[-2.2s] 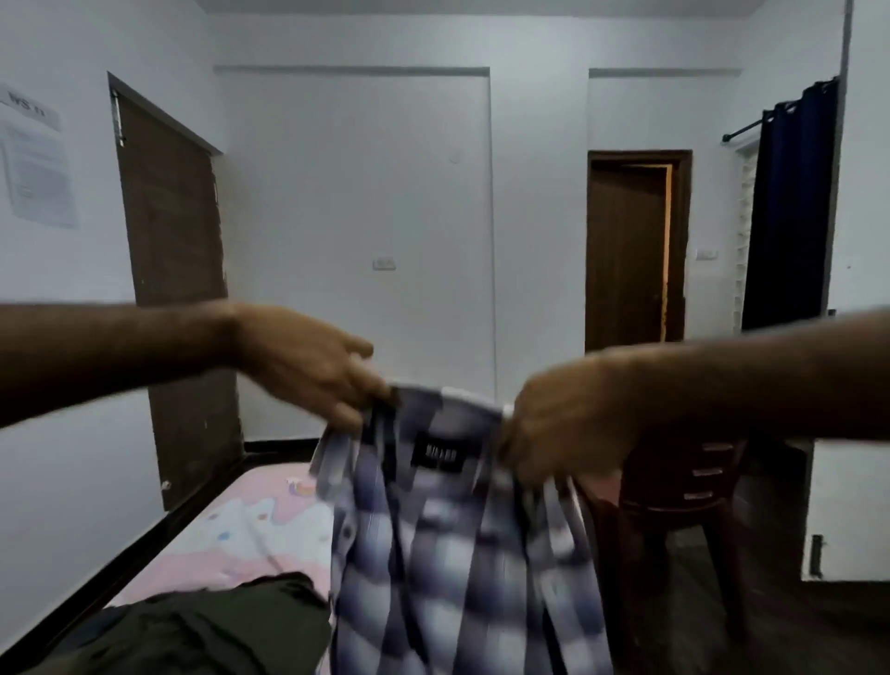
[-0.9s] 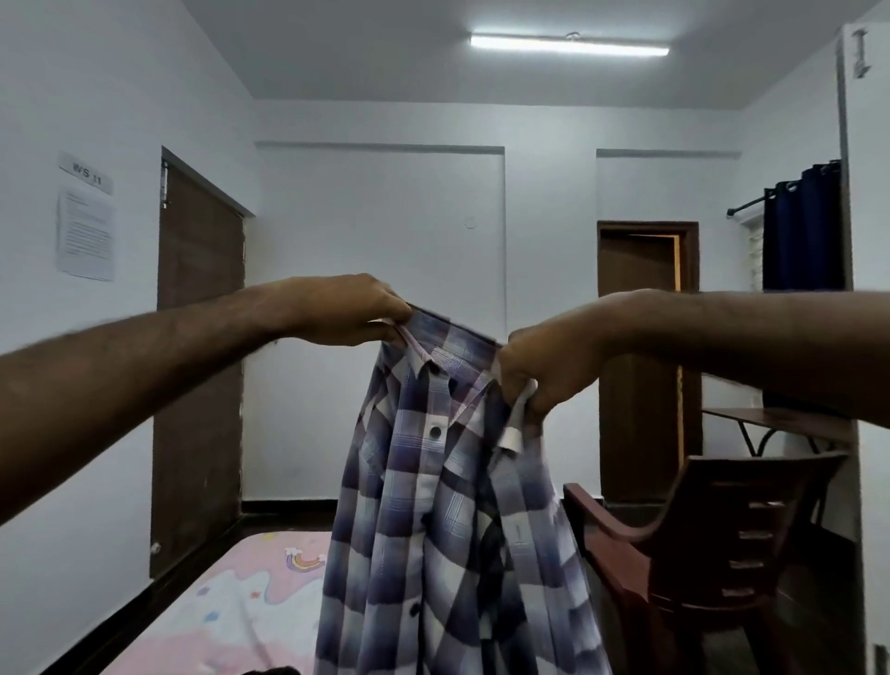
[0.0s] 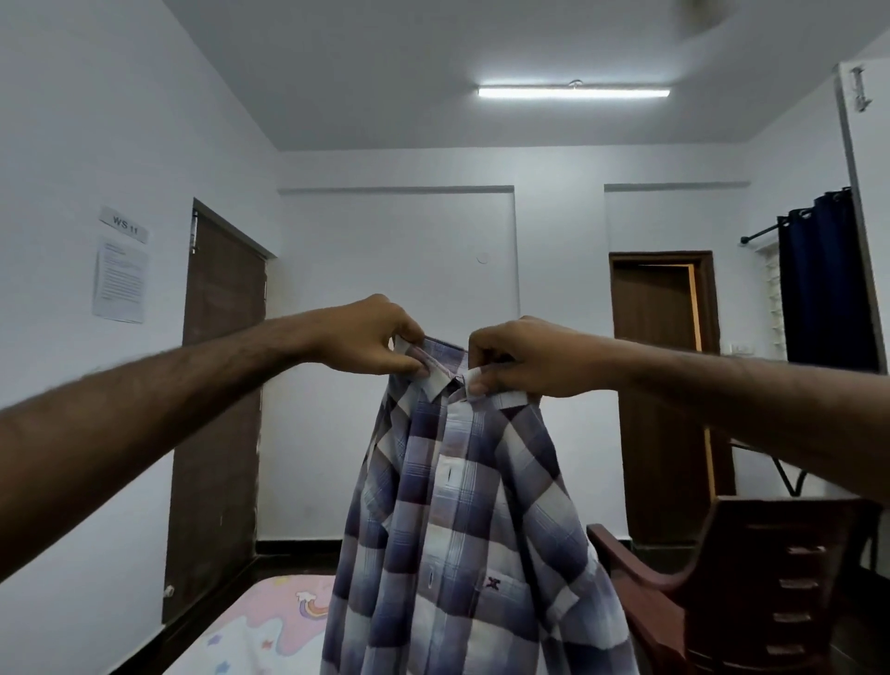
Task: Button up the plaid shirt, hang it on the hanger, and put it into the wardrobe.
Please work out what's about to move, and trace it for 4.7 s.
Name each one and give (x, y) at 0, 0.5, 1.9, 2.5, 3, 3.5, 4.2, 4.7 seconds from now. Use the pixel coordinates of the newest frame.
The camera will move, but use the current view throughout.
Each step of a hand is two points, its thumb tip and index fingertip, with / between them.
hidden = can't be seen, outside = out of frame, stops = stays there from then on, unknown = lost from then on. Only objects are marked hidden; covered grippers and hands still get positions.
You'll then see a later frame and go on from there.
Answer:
purple and white plaid shirt: (466, 536) (466, 547) (507, 508) (423, 515) outside outside outside outside
left hand: (428, 365)/(418, 366) (440, 364)/(404, 369) (393, 342)/(386, 340) (316, 306)/(279, 315) (257, 526)/(260, 528) (316, 619)/(321, 589) outside outside
right hand: (467, 381)/(480, 375) (458, 405)/(477, 397) (555, 267)/(555, 263) (534, 261)/(533, 258) (457, 472)/(458, 469) (430, 618)/(445, 587) outside outside

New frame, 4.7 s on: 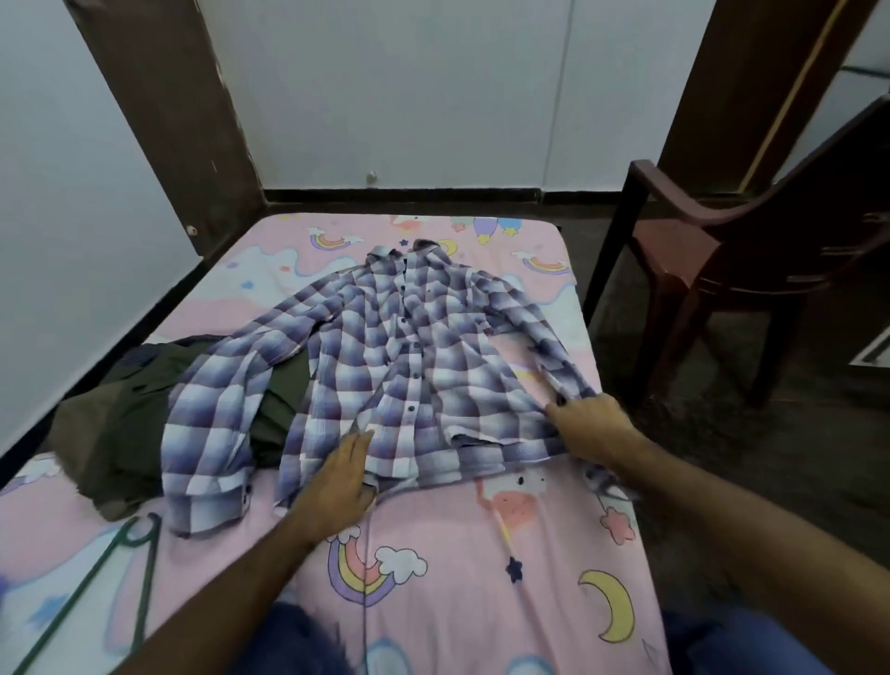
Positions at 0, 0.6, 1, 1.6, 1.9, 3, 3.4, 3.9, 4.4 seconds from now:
purple and white plaid shirt: (406, 365) (411, 376) (407, 396) (400, 397) (402, 399) (420, 403) stops
left hand: (378, 480)/(365, 432) (277, 507)/(304, 484) (300, 514)/(311, 507) (284, 517)/(300, 514) (279, 550)/(299, 533) (493, 434)/(483, 439) (466, 418)/(482, 415) (477, 503)/(451, 458) (433, 552)/(444, 506)
right hand: (564, 426)/(553, 413) (567, 474)/(552, 458) (485, 501)/(488, 482) (469, 513)/(467, 514) (465, 540)/(455, 531) (559, 476)/(557, 482) (573, 459)/(564, 462) (586, 496)/(563, 480) (578, 512)/(553, 479)

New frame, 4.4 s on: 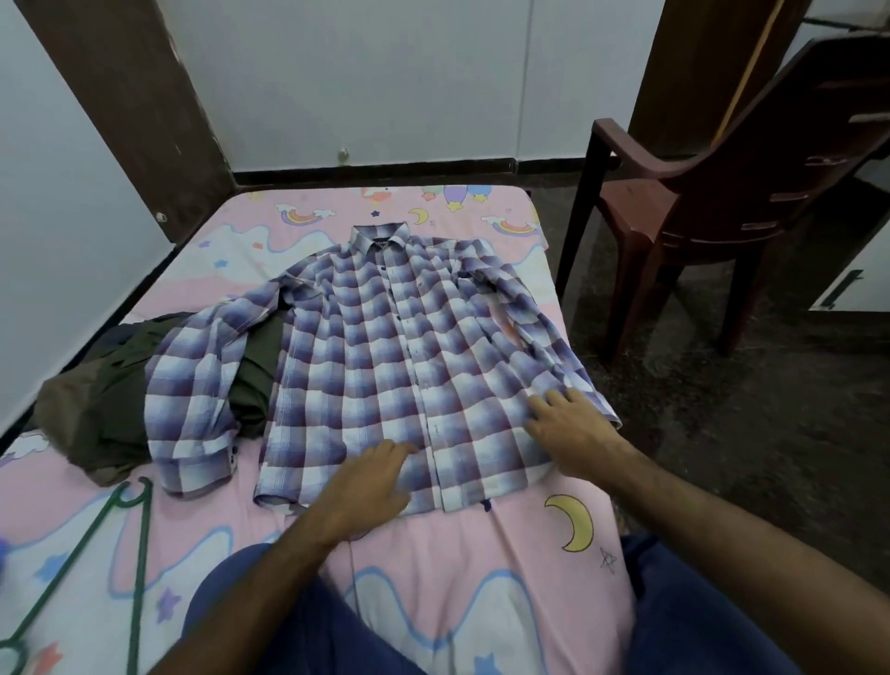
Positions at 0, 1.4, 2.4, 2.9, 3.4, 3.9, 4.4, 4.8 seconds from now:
purple and white plaid shirt: (396, 355) (412, 410) (410, 400) stops
left hand: (409, 489)/(419, 449) (409, 494)/(417, 494) (423, 500)/(422, 497) (420, 500)/(419, 497) (425, 493)/(417, 494) (421, 489)/(420, 491) (418, 495)/(412, 481) (424, 503)/(416, 480)
right hand: (541, 444)/(518, 418) (462, 517)/(466, 521) (440, 488)/(446, 495) (434, 495)/(433, 499) (428, 503)/(433, 504) (430, 499)/(433, 500) (435, 500)/(434, 502) (444, 471)/(442, 475)

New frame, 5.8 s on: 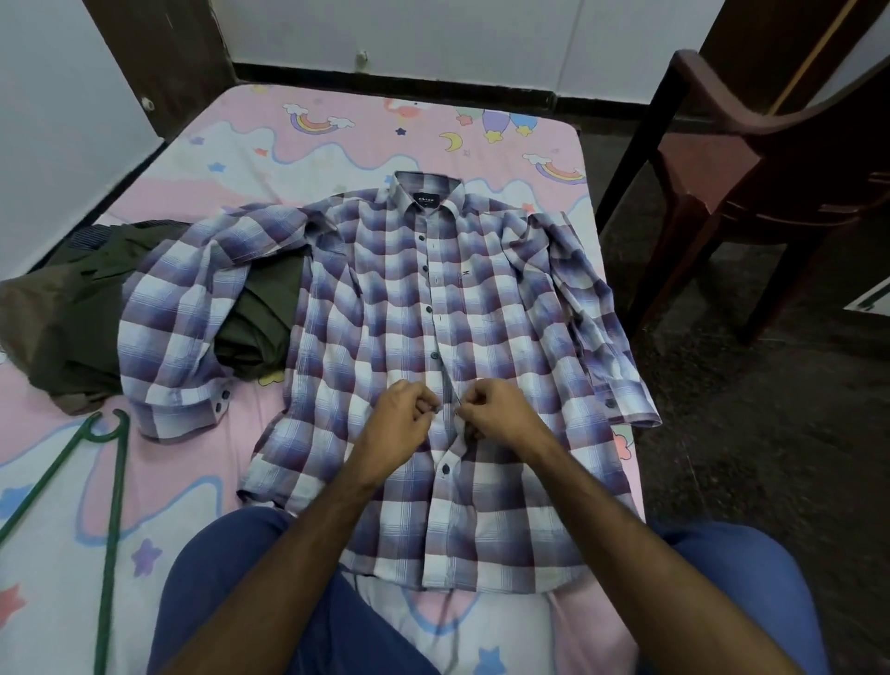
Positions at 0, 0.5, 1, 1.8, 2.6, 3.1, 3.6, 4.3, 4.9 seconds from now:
left hand: (428, 409)/(437, 403) (431, 403)/(436, 400) (430, 406)/(430, 403) (439, 394)/(431, 397) (428, 401)/(418, 383) (402, 348)/(402, 319) (432, 356)/(433, 349) (432, 350)/(435, 348) (438, 337)/(432, 347)
right hand: (461, 405)/(463, 413) (448, 395)/(450, 406) (444, 408)/(444, 408) (444, 407)/(441, 408) (439, 410)/(443, 409) (434, 367)/(448, 347) (454, 353)/(457, 359) (441, 344)/(448, 349) (442, 351)/(444, 353)

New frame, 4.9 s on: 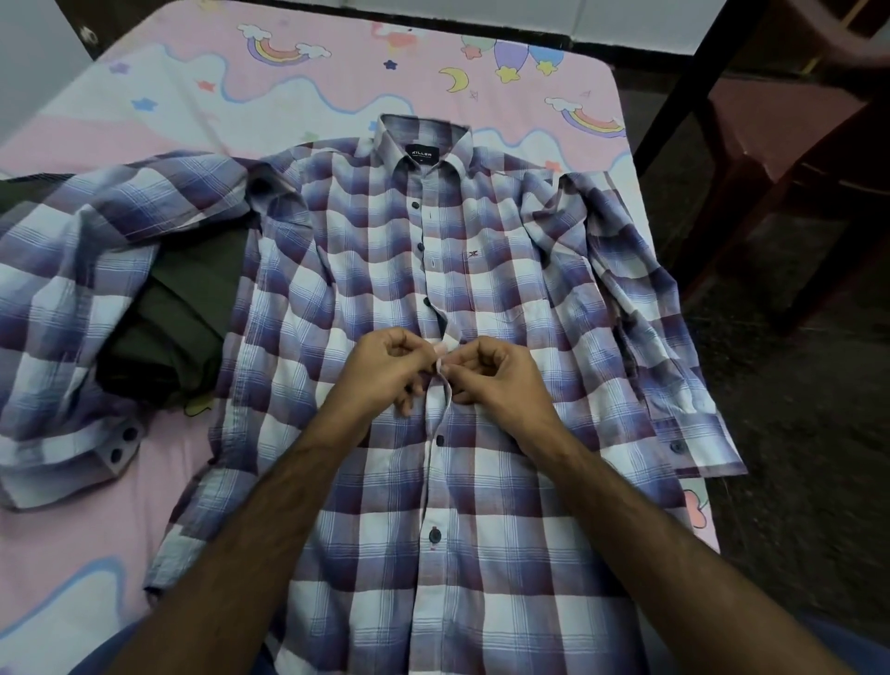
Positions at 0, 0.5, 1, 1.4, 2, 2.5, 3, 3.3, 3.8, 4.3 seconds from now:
purple and white plaid shirt: (438, 383) (435, 384) (435, 368) (442, 354) (435, 356) (434, 357) (436, 355) (436, 356) (435, 357) (433, 345)
left hand: (439, 346)/(431, 359) (426, 358)/(415, 351) (429, 346)/(423, 329) (426, 302)/(431, 294) (429, 299)/(426, 299) (427, 299)/(430, 297) (434, 288)/(428, 296) (428, 296)/(420, 300) (431, 296)/(411, 288) (394, 262)/(396, 243)
right hand: (445, 367)/(448, 368) (441, 372)/(446, 368) (424, 310)/(446, 299) (473, 298)/(474, 306) (445, 302)/(451, 314) (441, 295)/(446, 299) (446, 302)/(440, 300) (438, 305)/(441, 302) (465, 301)/(454, 291) (462, 256)/(462, 261)

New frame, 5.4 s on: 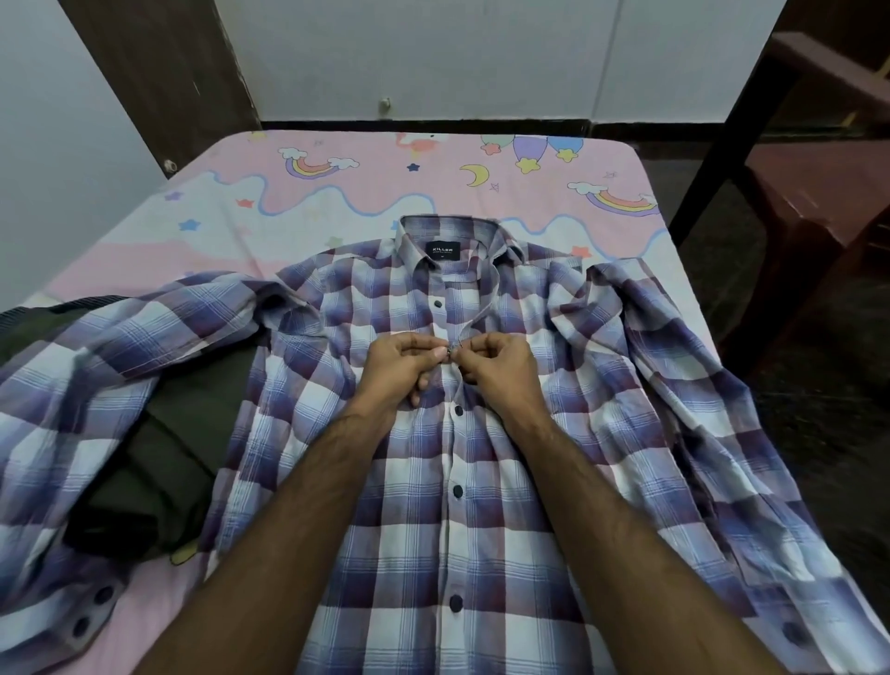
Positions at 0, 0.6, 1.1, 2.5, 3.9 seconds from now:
purple and white plaid shirt: (456, 473) (456, 473) (454, 473) outside outside
left hand: (441, 355)/(441, 351) (451, 346)/(444, 354) (437, 354)/(424, 345) outside unknown
right hand: (453, 349)/(458, 356) (446, 355)/(458, 359) (463, 362)/(463, 356) outside unknown

